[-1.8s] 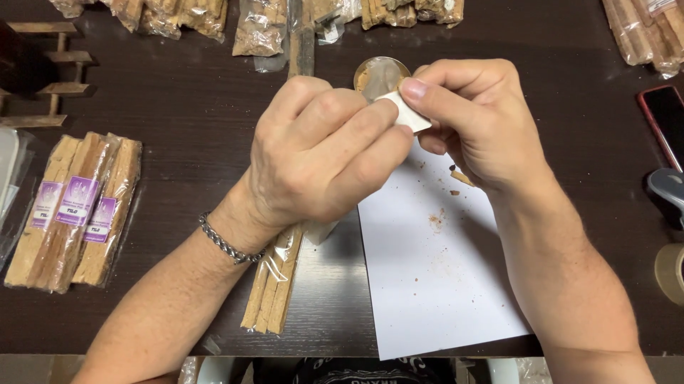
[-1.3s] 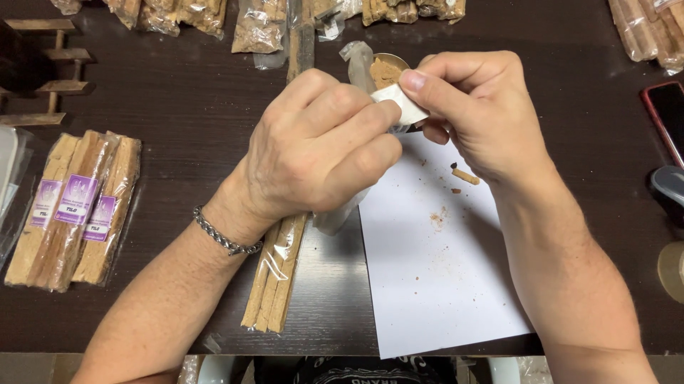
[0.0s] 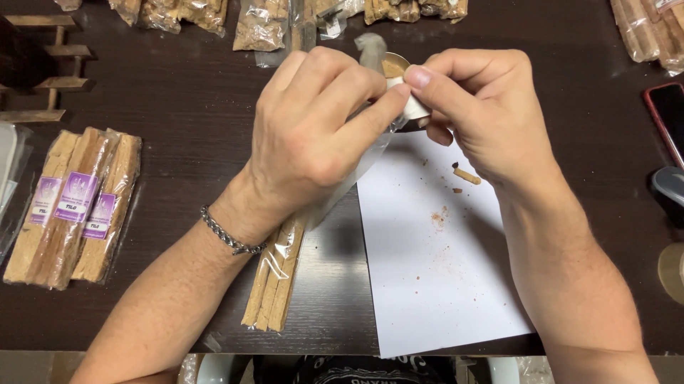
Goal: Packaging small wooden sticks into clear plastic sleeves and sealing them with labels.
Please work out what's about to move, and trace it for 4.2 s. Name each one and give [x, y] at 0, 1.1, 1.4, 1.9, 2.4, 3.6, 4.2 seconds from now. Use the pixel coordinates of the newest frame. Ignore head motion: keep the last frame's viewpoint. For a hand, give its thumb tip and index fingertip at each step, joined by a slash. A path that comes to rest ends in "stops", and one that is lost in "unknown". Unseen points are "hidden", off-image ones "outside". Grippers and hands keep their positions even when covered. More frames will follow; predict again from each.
crumpled empty clear plastic sleeve: [376, 133] [384, 90] [391, 80] [355, 121] [352, 126] [380, 102] [385, 121]
purple and white sticker label: [409, 100] [410, 90] [406, 88] [380, 72] [386, 76] [403, 60] [389, 77]
left hand: [394, 85]/[402, 88] [405, 98]/[376, 131] [399, 104]/[386, 120] [380, 97]/[373, 118] [385, 103]/[380, 125] [371, 83]/[365, 81] [377, 80]/[375, 104]
right hand: [408, 71]/[407, 100] [412, 63]/[410, 92] [415, 76]/[413, 101] [391, 96]/[384, 85] [398, 79]/[398, 100] [415, 64]/[413, 82] [395, 90]/[390, 103]

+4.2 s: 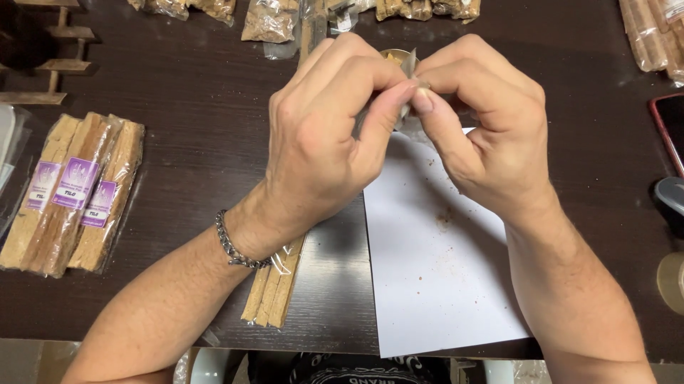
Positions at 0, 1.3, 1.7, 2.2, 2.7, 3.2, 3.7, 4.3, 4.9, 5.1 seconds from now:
crumpled empty clear plastic sleeve: [406, 117] [382, 86] [389, 109] [396, 124] [394, 142] [394, 146] [397, 137] [405, 138] [402, 144] [402, 144]
purple and white sticker label: [413, 73] [445, 52] [421, 73] [435, 92] [445, 95] [453, 92] [438, 85] [450, 98] [463, 91] [470, 89]
left hand: [404, 75]/[398, 99] [412, 72]/[390, 64] [426, 96]/[413, 118] [432, 113]/[395, 149] [424, 119]/[403, 154] [421, 121]/[402, 154] [446, 117]/[392, 149] [438, 117]/[427, 146] [430, 113]/[422, 151] [429, 117]/[417, 157]
right hand: [417, 87]/[409, 100] [467, 64]/[452, 68] [460, 113]/[431, 78] [445, 76]/[451, 74] [457, 70]/[462, 75] [466, 65]/[473, 71] [439, 72]/[449, 79] [455, 78]/[464, 82] [477, 60]/[484, 66] [484, 56]/[492, 65]

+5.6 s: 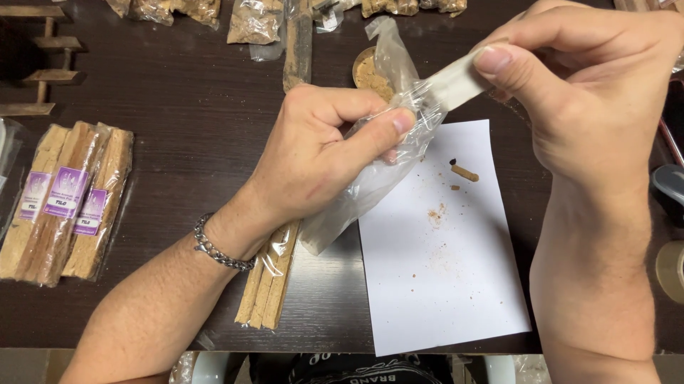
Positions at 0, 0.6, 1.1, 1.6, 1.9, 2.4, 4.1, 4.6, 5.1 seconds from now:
crumpled empty clear plastic sleeve: [390, 144] [392, 145] [393, 145] [391, 145] [392, 145] [388, 149] [227, 167] stops
purple and white sticker label: [460, 82] [465, 81] [475, 77] [488, 73] [496, 71] [509, 67] [561, 114] [433, 307] [342, 299]
left hand: [408, 117]/[388, 165] [405, 120]/[386, 164] [403, 117]/[383, 163] [401, 117]/[383, 164] [400, 117]/[381, 164] [400, 120]/[376, 168] [361, 220]/[354, 216] [408, 305]/[404, 339] [333, 334]/[335, 342]
right hand: [474, 41]/[483, 57] [485, 37]/[494, 55] [500, 35]/[505, 45] [518, 28]/[518, 35] [523, 27]/[525, 35] [546, 28]/[547, 33] [580, 166]/[629, 165] [467, 333]/[476, 357] [412, 318]/[421, 262]

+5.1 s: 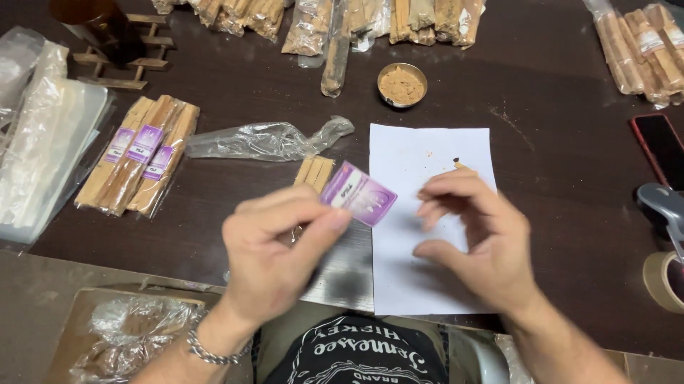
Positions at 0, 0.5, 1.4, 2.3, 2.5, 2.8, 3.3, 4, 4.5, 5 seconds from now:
purple and white sticker label: [358, 194] [397, 247] [291, 218] [293, 205] [294, 205] [293, 207] [290, 200] stops
left hand: [349, 216]/[349, 230] [345, 276]/[342, 263] [287, 213]/[285, 239] [290, 200]/[280, 225] [293, 202]/[272, 226] [274, 204]/[279, 225] [302, 296]/[297, 216] [310, 303]/[293, 234] [317, 302]/[297, 236] [326, 305]/[301, 233]
right hand: [409, 247]/[420, 201] [398, 258]/[398, 257] [368, 278]/[360, 221] [311, 303]/[299, 220] [311, 302]/[298, 220] [309, 302]/[297, 221] [312, 300]/[303, 222] [312, 283]/[284, 203] [320, 272]/[293, 196] [314, 283]/[285, 203]

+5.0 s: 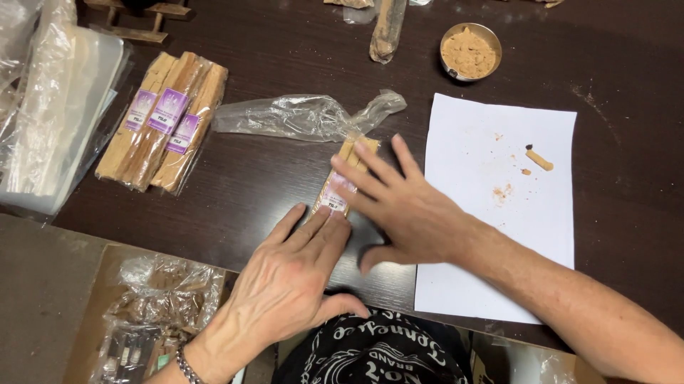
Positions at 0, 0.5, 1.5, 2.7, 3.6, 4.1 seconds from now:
purple and white sticker label: [337, 194] [334, 193] [130, 104] [141, 101] stops
sleeved pack of pale wooden sticks: [336, 198] [334, 197] [132, 108] [141, 111] stops
left hand: [374, 315]/[346, 228] [370, 290]/[344, 223] [149, 123]/[96, 96] unknown
right hand: [354, 279]/[326, 189] [361, 250]/[334, 160] [575, 331]/[584, 247] [618, 326]/[599, 278] [647, 300]/[617, 326] [651, 302]/[616, 321]

